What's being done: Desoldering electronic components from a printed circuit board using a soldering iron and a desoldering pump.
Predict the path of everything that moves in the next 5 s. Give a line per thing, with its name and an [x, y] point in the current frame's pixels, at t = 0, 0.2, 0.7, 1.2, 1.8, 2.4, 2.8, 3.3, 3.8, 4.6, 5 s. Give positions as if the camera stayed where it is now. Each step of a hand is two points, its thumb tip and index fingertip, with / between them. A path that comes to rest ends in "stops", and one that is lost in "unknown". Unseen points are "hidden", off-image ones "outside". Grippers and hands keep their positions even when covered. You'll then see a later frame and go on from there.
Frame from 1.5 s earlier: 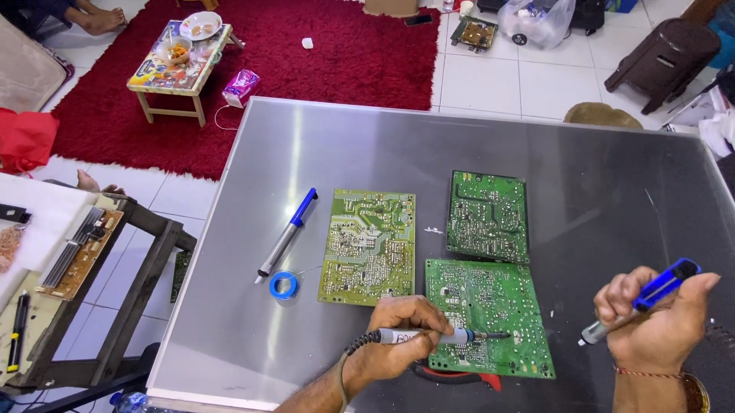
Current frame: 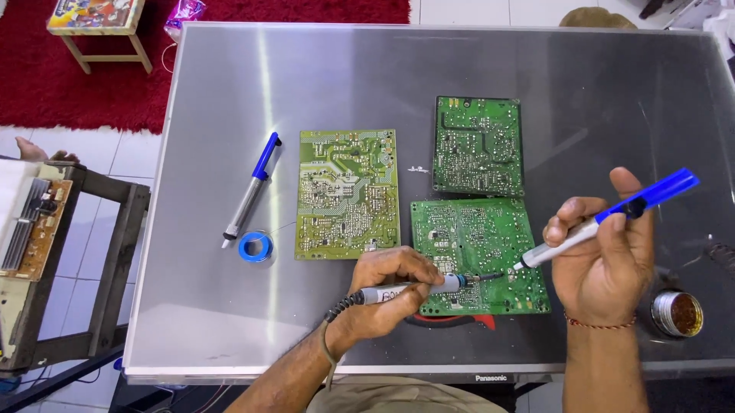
blue and silver desoldering pump: [599, 224] [589, 221] [581, 221] [582, 223] [584, 223] [623, 229] [623, 231] [621, 231] [610, 230] [600, 228] [597, 228]
right hand: [615, 216]/[618, 177] [603, 214]/[601, 180] [597, 215]/[586, 188] [594, 219]/[577, 194] [603, 225]/[575, 195] [649, 220]/[627, 201] [650, 221]/[628, 201] [643, 222]/[622, 201] [647, 221]/[612, 195] [640, 219]/[602, 193] [635, 219]/[598, 194]

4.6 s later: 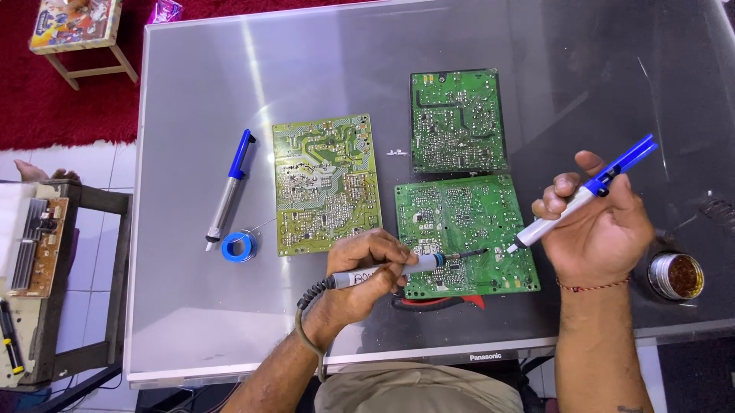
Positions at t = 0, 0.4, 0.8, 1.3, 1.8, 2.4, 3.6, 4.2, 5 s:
blue and silver desoldering pump: [581, 195] [579, 195] [576, 197] [576, 195] [575, 196] [561, 194] [556, 196] [556, 196] [579, 195]
right hand: [621, 182]/[581, 159] [616, 183]/[578, 160] [612, 182]/[574, 161] [610, 183]/[574, 161] [613, 182]/[572, 161] [590, 180]/[558, 154] [583, 184]/[553, 161] [582, 184]/[552, 161] [612, 180]/[580, 157]

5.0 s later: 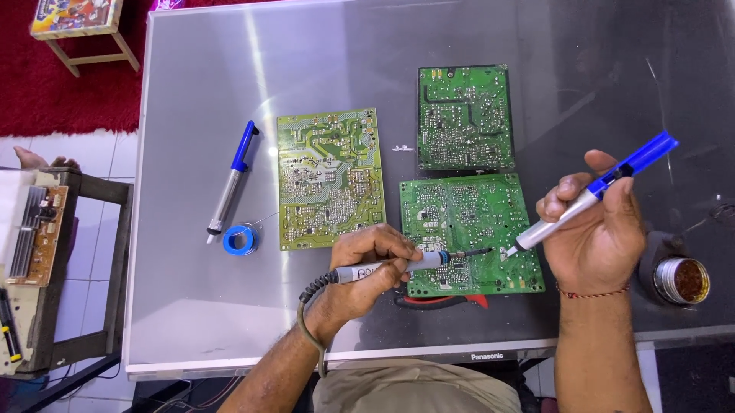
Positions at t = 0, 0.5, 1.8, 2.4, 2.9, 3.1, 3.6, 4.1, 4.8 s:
grey soldering iron: [397, 266] [398, 266] [396, 267] [396, 265] [404, 258] [413, 250] [410, 244] [405, 242] [404, 242]
blue and silver desoldering pump: [589, 196] [575, 195] [584, 194] [571, 198] [570, 198] [569, 197] [567, 198] [566, 196] [553, 166]
left hand: [406, 260]/[410, 259] [404, 261]/[410, 260] [405, 261]/[409, 260] [404, 259]/[408, 259] [410, 255]/[423, 254] [419, 246]/[435, 248] [416, 240]/[429, 240] [413, 238]/[424, 237] [414, 237]/[425, 236]
right hand: [624, 182]/[591, 157] [601, 186]/[578, 158] [604, 177]/[588, 162] [599, 173]/[574, 161] [590, 176]/[573, 161] [585, 178]/[571, 163] [584, 178]/[568, 162] [586, 178]/[566, 160] [549, 159]/[540, 135]

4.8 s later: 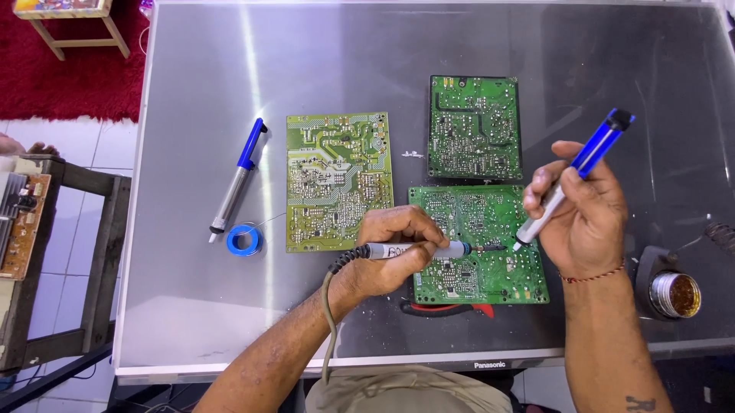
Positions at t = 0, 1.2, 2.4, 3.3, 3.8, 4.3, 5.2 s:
blue and silver desoldering pump: [568, 181] [602, 194] [586, 196] [583, 198] [585, 197] [585, 195] [616, 196]
right hand: [565, 174]/[556, 150] [600, 176]/[592, 163] [576, 179]/[573, 163] [572, 179]/[569, 164] [582, 173]/[570, 164] [595, 170]/[571, 164] [633, 181]/[611, 158]

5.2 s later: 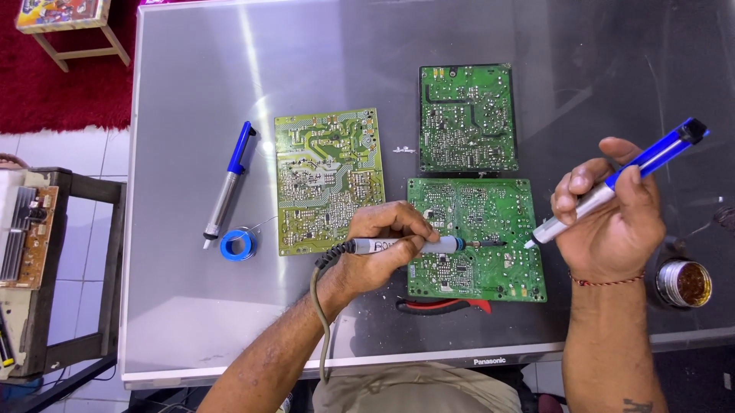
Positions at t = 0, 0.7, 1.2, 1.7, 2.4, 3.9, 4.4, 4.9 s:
blue and silver desoldering pump: [611, 186] [594, 193] [596, 191] [611, 190] [607, 193] stops
right hand: [628, 170]/[605, 146] [593, 180]/[586, 150] [624, 176]/[587, 143] [624, 173]/[615, 148] [628, 174]/[605, 172] [621, 175]/[594, 166] [612, 166]/[603, 158] [626, 169]/[591, 158]

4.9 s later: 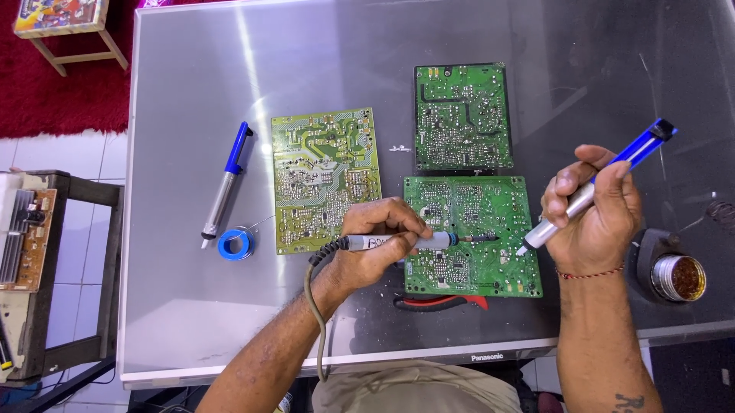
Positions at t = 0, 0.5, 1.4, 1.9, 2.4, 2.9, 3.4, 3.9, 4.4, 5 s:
blue and silver desoldering pump: [594, 188] [619, 187] [654, 238] [644, 236] [633, 236] [647, 269] [665, 210] [619, 187] [594, 181] [588, 183]
right hand: [617, 164]/[582, 154] [676, 159]/[637, 137] outside/[646, 193] [721, 209]/[646, 152] [681, 223]/[661, 173] [652, 246]/[646, 264] [699, 192]/[682, 161] [654, 157]/[604, 169] [606, 168]/[579, 157] [596, 166]/[572, 161]

